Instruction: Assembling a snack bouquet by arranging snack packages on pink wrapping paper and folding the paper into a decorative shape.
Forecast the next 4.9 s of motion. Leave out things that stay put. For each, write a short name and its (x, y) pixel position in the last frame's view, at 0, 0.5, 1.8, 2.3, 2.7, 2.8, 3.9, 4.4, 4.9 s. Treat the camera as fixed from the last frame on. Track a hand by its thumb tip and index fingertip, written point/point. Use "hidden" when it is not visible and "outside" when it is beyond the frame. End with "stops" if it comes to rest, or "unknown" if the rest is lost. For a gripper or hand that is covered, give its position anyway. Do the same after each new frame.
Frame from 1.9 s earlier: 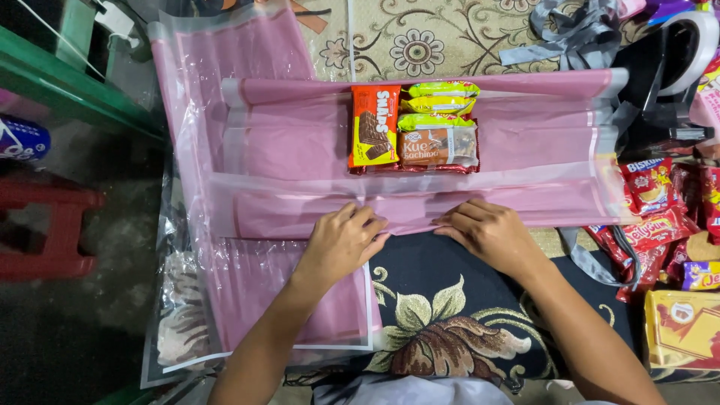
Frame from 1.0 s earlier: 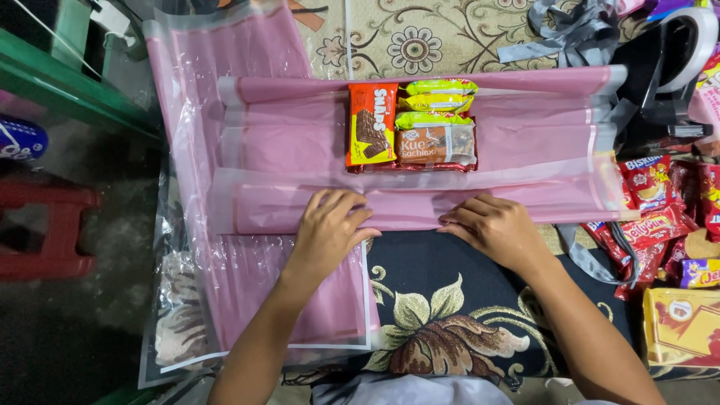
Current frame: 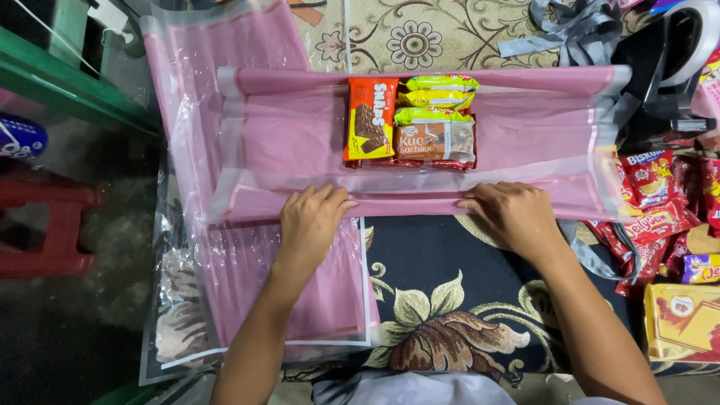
left hand: (354, 203)/(342, 208) (345, 206)/(325, 173) (336, 217)/(295, 167) (393, 232)/(407, 206) (393, 230)/(406, 203) (394, 230)/(407, 204) (381, 222)/(378, 216) (379, 224)/(380, 210) (378, 223)/(380, 208)
right hand: (461, 202)/(470, 205) (455, 208)/(469, 196) (463, 214)/(479, 162) (463, 216)/(479, 161) (466, 221)/(493, 163) (470, 223)/(498, 174) (457, 228)/(467, 222) (512, 225)/(507, 223) (522, 221)/(540, 235)

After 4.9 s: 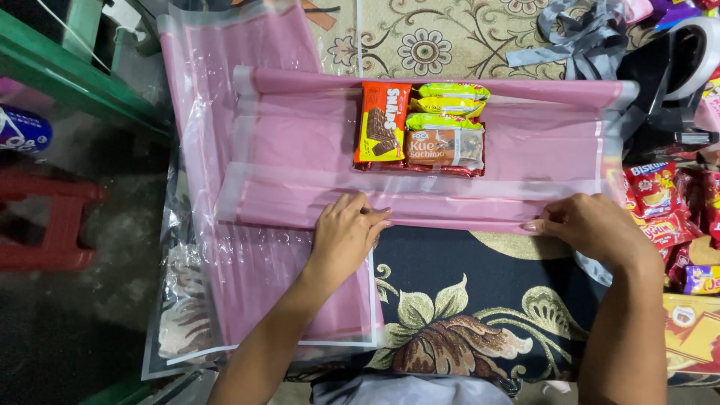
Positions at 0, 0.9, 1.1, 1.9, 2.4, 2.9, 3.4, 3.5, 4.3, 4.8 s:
pink wrapping paper sheet with rolled edges: (425, 186) (427, 187) (428, 186) (426, 190) (425, 191) (426, 191) (427, 191) (426, 191) (426, 191) (424, 200)
bundle of snack packets: (422, 128) (422, 128) (422, 128) (422, 128) (422, 128) (422, 128) (422, 128) (422, 128) (422, 128) (421, 145)
left hand: (386, 225)/(388, 211) (365, 220)/(360, 217) (348, 216)/(341, 220) (346, 210)/(337, 215) (342, 214)/(332, 216) (340, 216)/(328, 218) (356, 230)/(369, 222) (375, 230)/(370, 222) (369, 217)/(362, 210) (363, 203)/(353, 200)
right hand: (528, 228)/(545, 242) (459, 221)/(473, 224) (458, 219)/(475, 222) (480, 210)/(493, 208) (485, 208)/(494, 210) (483, 210)/(492, 215) (468, 223)/(468, 219) (461, 234)/(462, 218) (475, 214)/(479, 207) (478, 201)/(484, 196)

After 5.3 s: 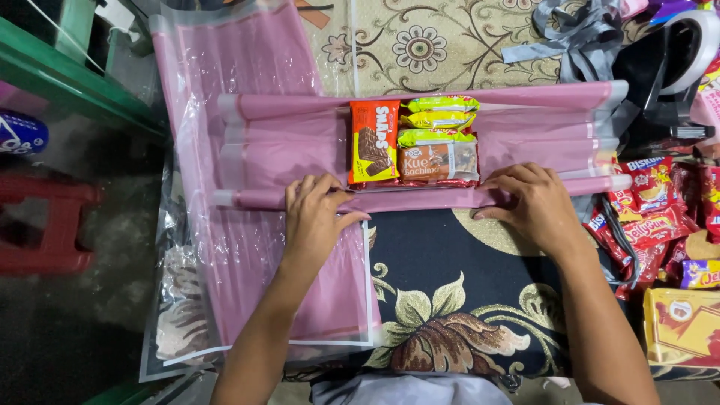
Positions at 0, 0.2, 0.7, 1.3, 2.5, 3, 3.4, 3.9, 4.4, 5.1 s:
pink wrapping paper sheet with rolled edges: (419, 197) (419, 193) (420, 199) (420, 201) (343, 174) (340, 174) (342, 175) (339, 177) (342, 173) (347, 165)
bundle of snack packets: (413, 143) (413, 143) (414, 151) (414, 152) (416, 160) (415, 161) (415, 162) (414, 162) (419, 161) (420, 159)
left hand: (363, 216)/(349, 202) (355, 201)/(346, 199) (349, 203)/(326, 192) (349, 209)/(326, 184) (434, 215)/(427, 203) (449, 202)/(439, 202) (435, 193)/(450, 187) (440, 190)/(445, 192) (447, 197)/(450, 190) (447, 195)/(450, 192)
right hand: (477, 217)/(482, 190) (485, 199)/(491, 190) (483, 192)/(492, 192) (483, 197)/(491, 199) (446, 213)/(457, 210) (453, 209)/(464, 201) (459, 202)/(470, 202) (472, 201)/(484, 186) (707, 109)/(698, 108) (719, 116)/(714, 126)

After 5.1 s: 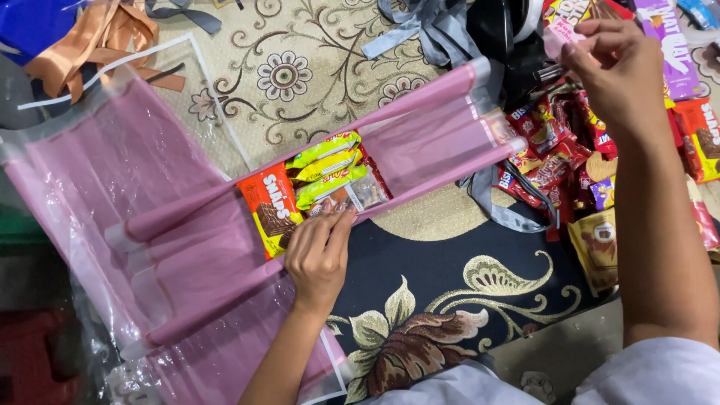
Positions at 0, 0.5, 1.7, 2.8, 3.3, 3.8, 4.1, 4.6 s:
left hand: (351, 214)/(351, 212) (352, 214)/(352, 211) (349, 215)/(349, 210) (345, 211)/(349, 204) (339, 223)/(339, 206) (295, 264)/(281, 205) (313, 261)/(293, 225) (305, 251)/(295, 244)
right hand: (564, 48)/(563, 58) (556, 91)/(555, 98) (371, 212)/(361, 193) (364, 221)/(371, 168) (375, 217)/(356, 195) (375, 221)/(357, 200) (362, 226)/(352, 204) (326, 234)/(326, 230)

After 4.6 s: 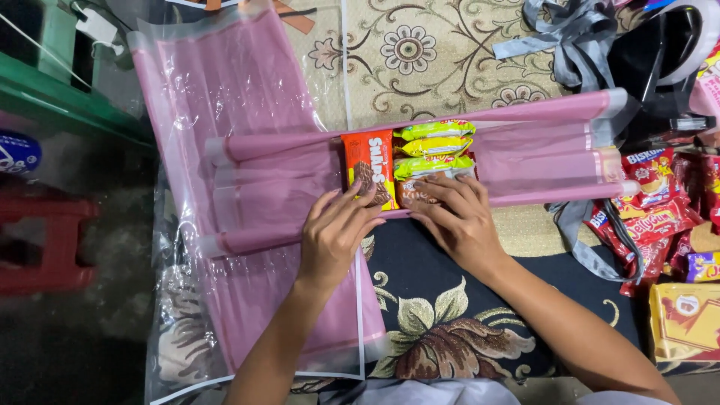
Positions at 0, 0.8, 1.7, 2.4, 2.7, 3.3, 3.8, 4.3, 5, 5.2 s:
left hand: (386, 221)/(379, 210) (379, 214)/(379, 210) (375, 214)/(379, 214) (374, 211)/(378, 213) (369, 212)/(375, 212) (370, 214)/(372, 213) (369, 214)/(373, 213) (368, 214)/(370, 200) (366, 216)/(362, 188) (365, 213)/(373, 204)
right hand: (411, 211)/(412, 207) (409, 212)/(412, 207) (412, 213)/(414, 205) (708, 99)/(704, 92) (693, 102)/(689, 115) (696, 147)/(689, 161) (705, 136)/(695, 145) (435, 228)/(422, 216) (382, 222)/(403, 170) (381, 223)/(398, 174)

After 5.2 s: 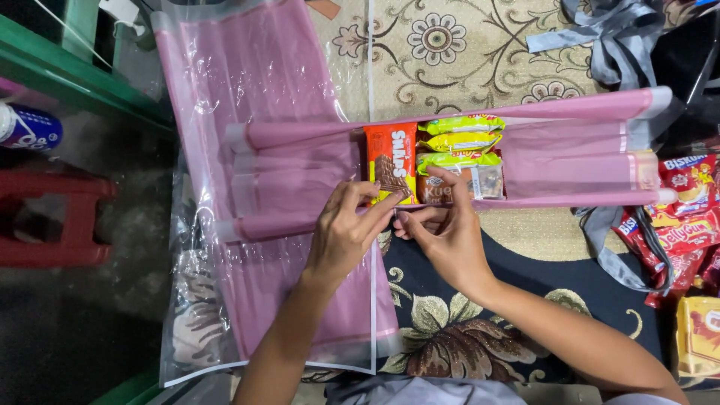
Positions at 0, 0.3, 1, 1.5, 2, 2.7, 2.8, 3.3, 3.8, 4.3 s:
pink wrapping paper sheet with rolled edges: (352, 166) (353, 165) (354, 171) (352, 171) (351, 170) (444, 226) (440, 224) stops
bundle of snack packets: (434, 162) (434, 162) (435, 164) (433, 163) (431, 161) (431, 124) (439, 130) (446, 135) stops
left hand: (388, 207)/(397, 198) (388, 209)/(399, 198) (384, 210)/(399, 197) (419, 254)/(408, 237) (456, 242)/(400, 214) (400, 141)/(360, 103) (402, 137)/(372, 102) (413, 166)/(388, 137) (412, 283)/(387, 227) (404, 287)/(403, 231)
right hand: (404, 218)/(425, 168) (402, 224)/(408, 209) (404, 221)/(400, 217) (473, 125)/(467, 127) (430, 120)/(426, 113) (461, 135)/(475, 116) (466, 145)/(482, 126) (479, 172)/(496, 138) (471, 281)/(503, 224) (468, 290)/(479, 227)

